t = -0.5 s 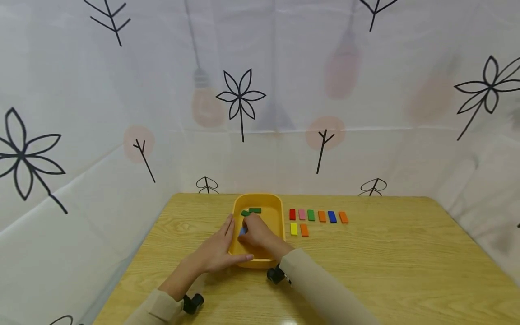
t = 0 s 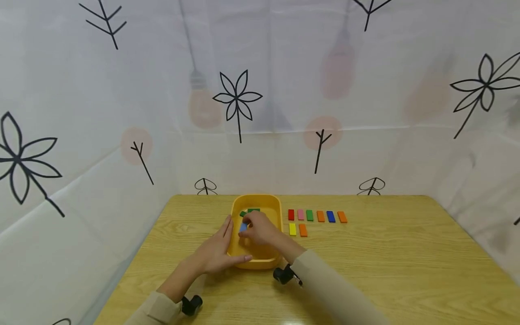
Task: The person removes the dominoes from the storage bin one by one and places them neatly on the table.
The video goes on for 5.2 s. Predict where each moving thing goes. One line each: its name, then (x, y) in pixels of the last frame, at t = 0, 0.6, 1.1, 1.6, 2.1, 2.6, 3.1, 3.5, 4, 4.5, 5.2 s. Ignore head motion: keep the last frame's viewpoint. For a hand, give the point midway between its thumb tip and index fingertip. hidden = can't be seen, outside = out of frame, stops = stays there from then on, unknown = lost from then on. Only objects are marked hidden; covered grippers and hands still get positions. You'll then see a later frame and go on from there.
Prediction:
light blue domino: (243, 227) (262, 226) (283, 224) (305, 224) (313, 230) stops
right hand: (247, 231) (266, 229) (288, 226) (309, 227) (318, 230) (318, 231) (293, 217) (269, 209) (255, 209) (253, 216) (250, 217)

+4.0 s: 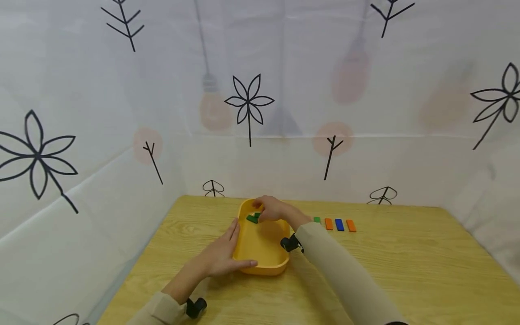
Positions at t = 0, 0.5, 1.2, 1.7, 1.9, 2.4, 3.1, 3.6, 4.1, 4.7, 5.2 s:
dark green domino: (252, 218) (252, 218) (251, 220) (250, 220) (249, 220) (248, 219) (256, 217) (276, 224) (307, 228) (331, 236) (332, 237)
right hand: (263, 213) (261, 220) (257, 221) (254, 225) (253, 226) (252, 226) (260, 219) (281, 226) (312, 231) (337, 239) (336, 239)

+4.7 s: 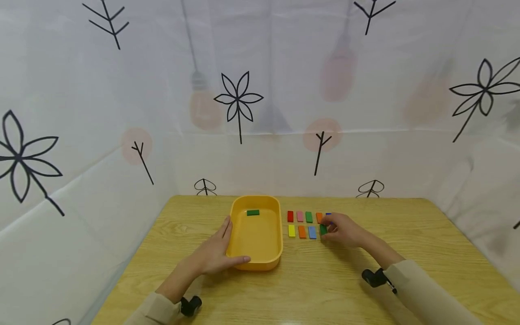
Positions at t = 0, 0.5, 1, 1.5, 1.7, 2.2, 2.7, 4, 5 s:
dark green domino: (253, 212) (253, 212) (253, 212) (253, 212) (253, 212) (253, 212) (253, 212) (243, 217) (246, 208)
right hand: (328, 233) (327, 233) (327, 234) (310, 220) (297, 216) (275, 210) (264, 210) (251, 218) (251, 212)

